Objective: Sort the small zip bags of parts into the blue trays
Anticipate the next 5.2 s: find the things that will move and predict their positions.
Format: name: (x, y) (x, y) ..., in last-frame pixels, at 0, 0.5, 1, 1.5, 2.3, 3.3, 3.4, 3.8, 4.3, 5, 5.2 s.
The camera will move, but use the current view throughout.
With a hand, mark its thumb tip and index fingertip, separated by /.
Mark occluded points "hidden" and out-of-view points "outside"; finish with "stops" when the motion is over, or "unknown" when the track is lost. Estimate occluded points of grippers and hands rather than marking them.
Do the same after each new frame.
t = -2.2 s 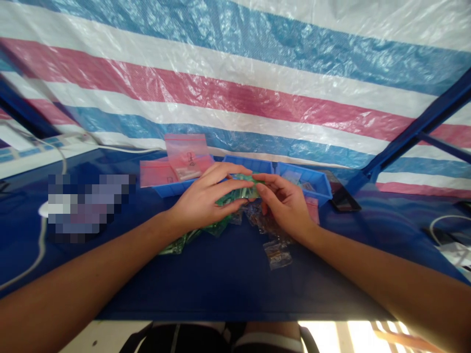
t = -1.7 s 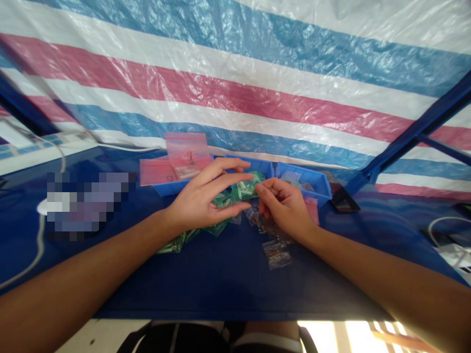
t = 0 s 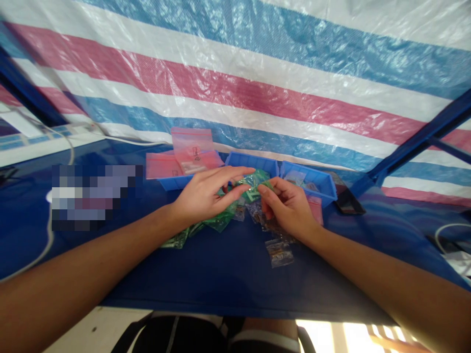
green zip bag of parts: (252, 183) (253, 187) (252, 187) (248, 189) (252, 191) (251, 192) (251, 193) (251, 194) (257, 193) (247, 177) (250, 181)
left hand: (247, 191)/(252, 171) (249, 203)/(259, 182) (247, 193)/(254, 186) (251, 207)/(259, 173) (244, 198)/(254, 187) (247, 202)/(254, 193) (247, 202)/(252, 195) (247, 201)/(254, 194) (251, 209)/(261, 187) (240, 187)/(246, 172) (245, 198)/(248, 161)
right hand: (259, 189)/(262, 197) (261, 184)/(265, 197) (268, 181)/(260, 188) (259, 188)/(264, 204) (262, 185)/(262, 193) (261, 186)/(262, 197) (259, 188)/(262, 200) (261, 185)/(258, 181) (265, 177)/(268, 199) (246, 189)/(263, 198) (254, 178)/(273, 200)

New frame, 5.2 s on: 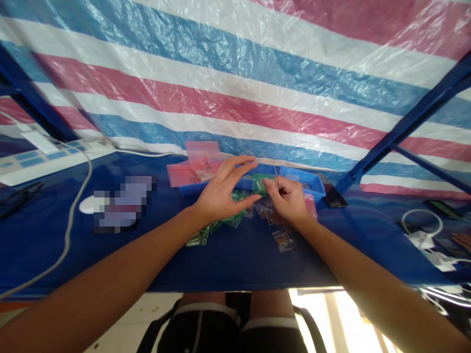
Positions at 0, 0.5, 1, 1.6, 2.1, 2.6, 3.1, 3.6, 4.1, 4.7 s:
left hand: (257, 197)/(259, 168) (253, 193)/(262, 186) (259, 194)/(263, 171) (255, 190)/(258, 180) (256, 192)/(265, 184) (254, 188)/(256, 165) (255, 189)/(261, 183) (262, 199)/(263, 165) (255, 188)/(258, 172) (229, 166)/(238, 158)
right hand: (265, 181)/(278, 198) (275, 176)/(280, 196) (270, 184)/(269, 173) (269, 187)/(264, 188) (274, 178)/(275, 197) (271, 186)/(270, 192) (275, 178)/(272, 186) (272, 183)/(271, 170) (277, 175)/(268, 180) (274, 177)/(268, 186)

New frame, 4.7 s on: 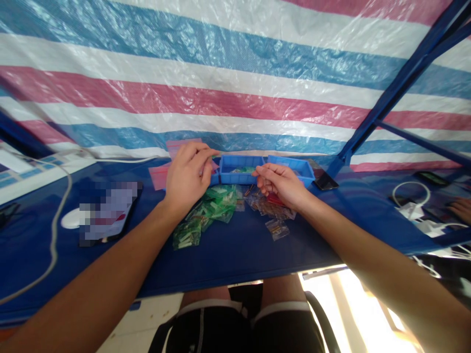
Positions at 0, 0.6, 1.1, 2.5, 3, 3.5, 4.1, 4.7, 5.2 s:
left hand: (211, 162)/(220, 153) (213, 169)/(212, 166) (221, 169)/(218, 166) (234, 182)/(230, 188) (237, 185)/(228, 194) (240, 189)/(229, 198) (239, 189)/(228, 197) (239, 190)/(227, 199) (241, 192)/(229, 201)
right hand: (258, 168)/(254, 178) (243, 217)/(240, 205) (248, 202)/(240, 202) (251, 199)/(243, 200) (253, 199)/(244, 201) (253, 199)/(245, 203) (253, 198)/(245, 203) (251, 200)/(244, 203) (250, 201)/(245, 204)

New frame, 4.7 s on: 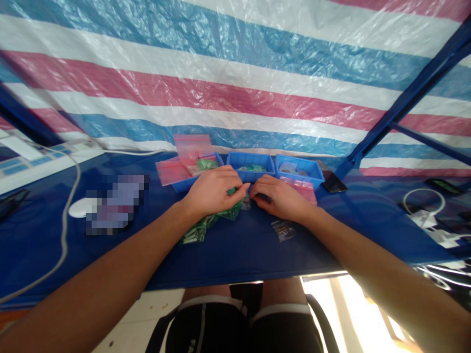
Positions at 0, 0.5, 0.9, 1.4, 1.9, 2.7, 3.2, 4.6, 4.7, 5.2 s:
small clear zip bag of metal parts: (246, 203) (246, 203) (246, 203) hidden hidden hidden hidden (239, 168) (239, 171) (245, 177)
left hand: (247, 188)/(234, 195) (249, 190)/(236, 198) (248, 194)/(239, 200) (251, 197)/(241, 203) (251, 195)/(241, 201) (250, 194)/(241, 200) (252, 195)/(249, 198) (246, 176)/(246, 151) (247, 177)/(249, 154) (249, 181)/(252, 164)
right hand: (258, 199)/(251, 201) (257, 199)/(251, 202) (256, 201)/(251, 203) (253, 203)/(252, 204) (253, 205)/(250, 203) (257, 198)/(252, 201) (257, 198)/(253, 201) (254, 184)/(252, 174) (255, 183)/(252, 173) (252, 185)/(250, 181)

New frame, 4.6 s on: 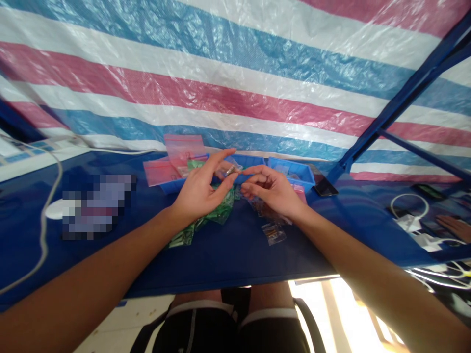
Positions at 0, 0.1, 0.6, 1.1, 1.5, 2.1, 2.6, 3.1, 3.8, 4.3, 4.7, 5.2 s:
small clear zip bag of metal parts: (229, 171) (229, 174) (235, 180) (233, 179) (243, 172) (239, 178) (236, 185) (241, 181) (239, 184) (237, 196) (239, 192) (239, 190)
left hand: (236, 180)/(236, 154) (237, 180)/(239, 157) (239, 185)/(243, 167) (238, 187)/(243, 162) (240, 186)/(241, 158) (238, 178)/(239, 174) (239, 189)/(244, 162) (241, 185)/(249, 180) (237, 188)/(248, 172) (237, 192)/(248, 182) (237, 194)/(249, 185) (238, 190)/(247, 183)
right hand: (244, 187)/(243, 177) (245, 186)/(243, 176) (242, 189)/(241, 184) (240, 191)/(239, 176) (252, 176)/(250, 175) (247, 187)/(243, 183) (244, 188)/(242, 183) (247, 187)/(242, 184) (244, 192)/(244, 192) (239, 211)/(237, 213) (238, 211)/(239, 213) (240, 201)/(241, 202)

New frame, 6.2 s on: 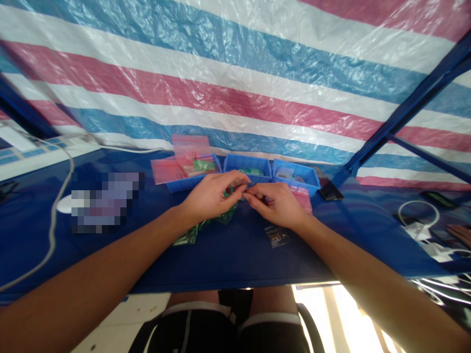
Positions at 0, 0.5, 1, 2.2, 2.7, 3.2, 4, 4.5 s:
small clear zip bag of metal parts: (244, 193) (243, 194) (244, 194) (245, 189) (242, 193) (245, 190) (252, 175) (248, 183)
left hand: (246, 190)/(248, 185) (244, 191)/(248, 186) (244, 192)/(248, 186) (241, 187)/(248, 180) (244, 185)/(248, 177) (243, 185)/(248, 176) (243, 184)/(252, 166) (249, 191)/(251, 160)
right hand: (247, 198)/(250, 205) (246, 199)/(249, 205) (246, 200)/(253, 208) (250, 192)/(249, 186) (246, 203)/(242, 204) (251, 195)/(247, 196) (257, 178)/(257, 166) (253, 181)/(249, 181)

